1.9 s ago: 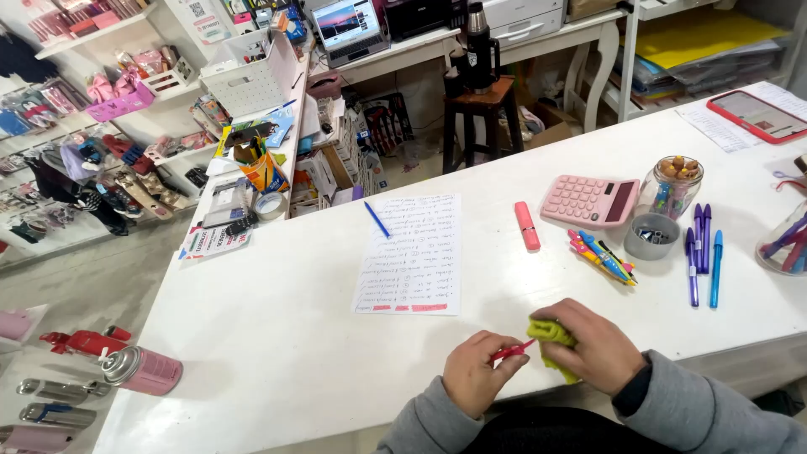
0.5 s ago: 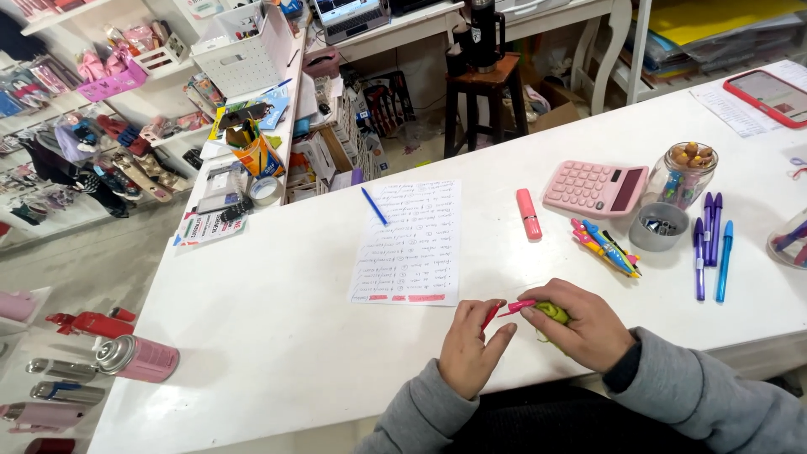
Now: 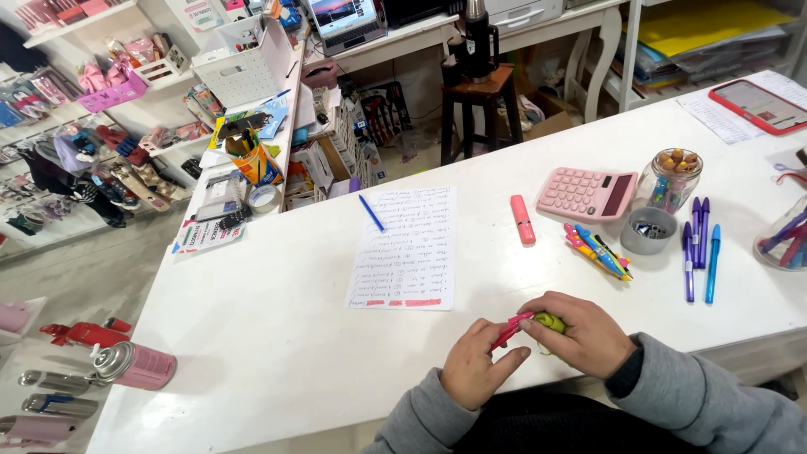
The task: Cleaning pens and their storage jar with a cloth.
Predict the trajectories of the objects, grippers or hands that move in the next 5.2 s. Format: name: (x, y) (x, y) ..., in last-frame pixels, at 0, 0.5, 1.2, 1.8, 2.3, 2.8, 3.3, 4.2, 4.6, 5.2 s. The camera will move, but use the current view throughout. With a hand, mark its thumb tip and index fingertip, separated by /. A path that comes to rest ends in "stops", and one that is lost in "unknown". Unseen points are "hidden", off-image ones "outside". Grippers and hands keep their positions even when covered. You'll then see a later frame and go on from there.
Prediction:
lime green cloth: (549, 323) (553, 333) (549, 320) (529, 342) (523, 352) (608, 313) (697, 306) outside outside (738, 295)
red pen: (508, 332) (520, 337) (497, 313) (497, 314) (481, 315) (553, 304) (679, 268) outside outside (586, 246)
glass jar of red and blue pens: (784, 240) (784, 240) (784, 240) (784, 240) (784, 240) (784, 240) (784, 240) (784, 240) (758, 236) (653, 273)
left hand: (527, 355)/(515, 328) (539, 363)/(527, 342) (495, 324)/(500, 311) (507, 324)/(506, 311) (465, 312)/(463, 301) (513, 313)/(516, 318) (632, 300)/(635, 308) outside outside/(801, 224) (705, 277)/(681, 258)
right hand: (528, 328)/(524, 315) (533, 339)/(526, 325) (554, 320)/(540, 290) (549, 354)/(515, 306) (524, 346)/(508, 314) (612, 287)/(588, 286) (681, 284)/(665, 262) outside outside (721, 287)/(687, 250)

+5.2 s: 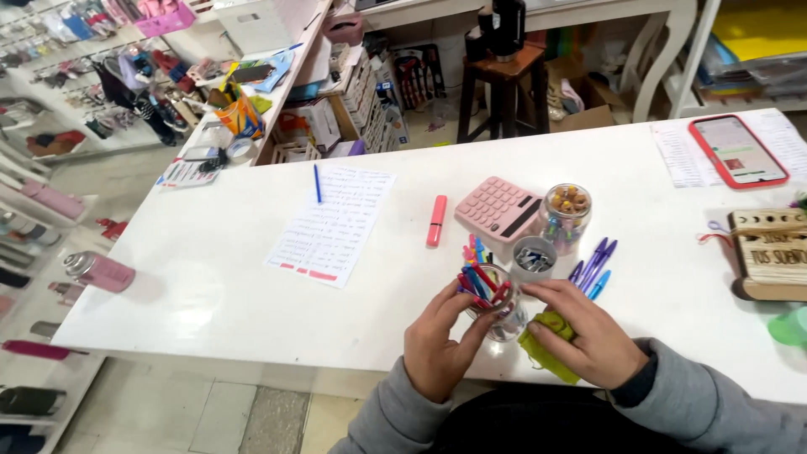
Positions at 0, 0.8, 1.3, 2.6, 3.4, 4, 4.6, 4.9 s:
lime green cloth: (550, 343) (505, 380) (571, 404) (495, 333) (442, 348) (396, 365) (420, 325) (394, 326)
glass jar of red and blue pens: (492, 303) (432, 271) stops
purple pen: (575, 272) (575, 272) (559, 299) (508, 310) (441, 333) (396, 324) (363, 308) (387, 317)
left hand: (494, 319)/(479, 296) (440, 299)/(428, 288) (552, 335)/(533, 328) (455, 345)/(450, 335) (387, 378)/(382, 361) (377, 305)/(393, 313) (353, 285)/(370, 281) (373, 323)/(390, 309)
right hand: (539, 332)/(526, 289) (482, 363)/(484, 353) (546, 393)/(538, 371) (501, 317)/(494, 303) (448, 328)/(442, 317) (383, 347)/(388, 349) (421, 312)/(424, 298) (388, 324)/(392, 299)

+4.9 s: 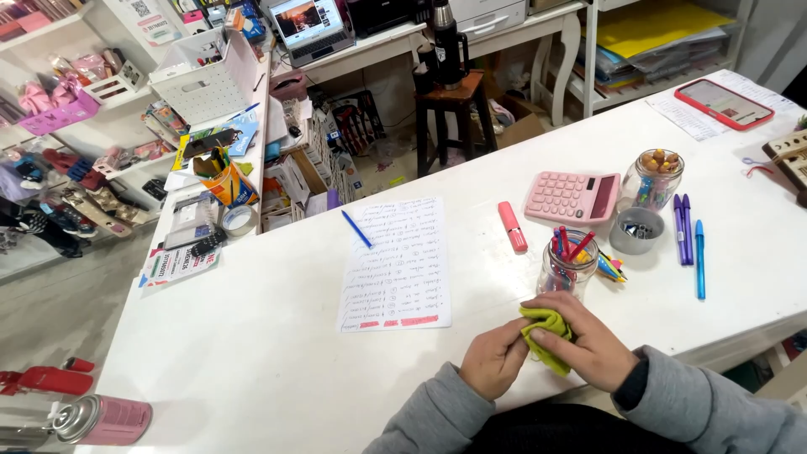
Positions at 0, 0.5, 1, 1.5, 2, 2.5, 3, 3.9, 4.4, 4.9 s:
lime green cloth: (547, 335) (559, 336) (554, 335) (551, 338) (547, 347) (559, 342) (518, 350) (535, 352) (576, 336) (553, 332)
purple pen: (523, 332) (515, 329) (491, 331) (513, 347) (520, 353) (520, 347) (509, 361) (511, 359) (522, 339) (514, 338)
left hand: (528, 340)/(537, 318) (533, 344)/(521, 321) (516, 336)/(506, 322) (533, 355)/(527, 338) (538, 362)/(532, 347) (538, 356)/(534, 339) (539, 366)/(537, 346) (537, 369)/(529, 357) (531, 349)/(529, 338) (526, 346)/(528, 331)
right hand: (540, 336)/(528, 308) (554, 316)/(546, 299) (541, 325)/(536, 300) (541, 350)/(537, 320) (547, 361)/(537, 334) (550, 354)/(540, 328) (521, 368)/(510, 334) (527, 357)/(542, 342) (566, 330)/(564, 316) (545, 340)/(542, 313)

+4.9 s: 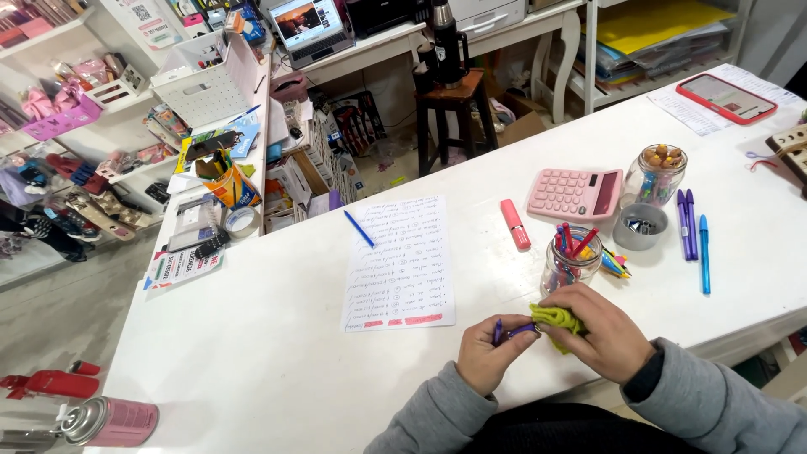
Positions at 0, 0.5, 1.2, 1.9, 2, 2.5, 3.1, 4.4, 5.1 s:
lime green cloth: (556, 323) (563, 326) (531, 344) (548, 328) (519, 333) (511, 365) (567, 337) (559, 345) (606, 333)
purple pen: (517, 330) (523, 333) (507, 337) (492, 340) (476, 329) (473, 330) (518, 302) (519, 320) (550, 319)
left hand: (529, 338)/(531, 323) (536, 342)/(537, 324) (544, 358)/(547, 346) (467, 305)/(486, 312) (452, 305)/(476, 309) (451, 305)/(474, 306) (465, 300)/(469, 292) (504, 313)/(510, 307) (503, 310)/(506, 322)
right hand: (548, 331)/(545, 304) (550, 338)/(548, 302) (529, 351)/(523, 333) (548, 326)/(545, 297) (519, 334)/(517, 306) (496, 363)/(491, 337) (558, 342)/(539, 310) (544, 353)/(537, 310) (600, 320)/(588, 308)

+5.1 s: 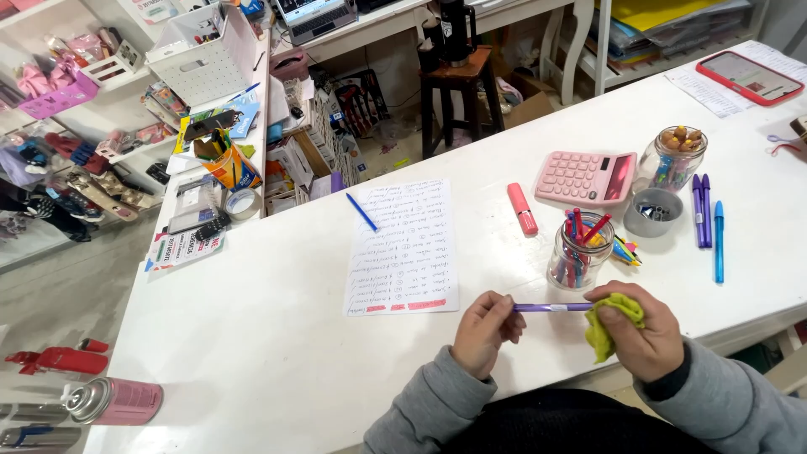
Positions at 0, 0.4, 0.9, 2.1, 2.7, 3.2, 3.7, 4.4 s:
lime green cloth: (612, 323) (618, 336) (606, 306) (637, 248) (644, 272) (678, 292) (714, 241) (773, 189)
purple pen: (555, 308) (550, 317) (558, 295) (605, 287) (576, 266) (584, 229) hidden hidden
light blue pen: (719, 242) (719, 242) (719, 242) (719, 242) (719, 242) (719, 242) (719, 242) (697, 211)
left hand: (506, 298)/(509, 309) (504, 299)/(513, 324) (536, 331)/(541, 337) (595, 332)/(605, 320) (616, 266)/(609, 252) (603, 227)/(579, 222) (699, 247)/(700, 234) (712, 255)/(693, 259)
right hand: (606, 309)/(594, 296) (614, 297)/(596, 308) (624, 277)/(593, 268) (666, 222)/(623, 213) (642, 282)/(628, 255) (686, 303)/(656, 280) (707, 248)/(693, 226) outside/(789, 161)

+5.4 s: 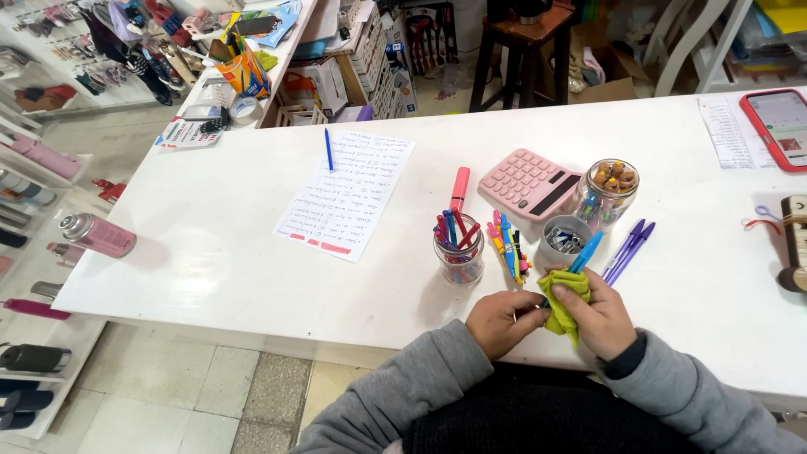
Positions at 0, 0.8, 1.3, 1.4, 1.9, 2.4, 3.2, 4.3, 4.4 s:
lime green cloth: (564, 300) (543, 335) (555, 339) (553, 340) (546, 344) (552, 342) (579, 320) (568, 306) (558, 315)
light blue pen: (574, 267) (505, 271) (519, 259) (518, 259) (513, 262) (519, 258) (551, 305) (525, 300) (523, 302)
left hand: (545, 317)/(546, 306) (496, 253)/(497, 242) (525, 286)/(534, 254) (524, 282)/(531, 262) (521, 268)/(527, 269) (542, 303)/(534, 256) (549, 318)/(554, 309) (542, 315)/(541, 297) (543, 319)/(547, 297)
right hand: (561, 289)/(552, 271) (530, 327)/(519, 315) (543, 318)/(525, 324) (541, 318)/(524, 325) (531, 332)/(524, 324) (538, 328)/(529, 318) (568, 308)/(560, 287) (571, 301)/(556, 274) (557, 309)/(540, 285)

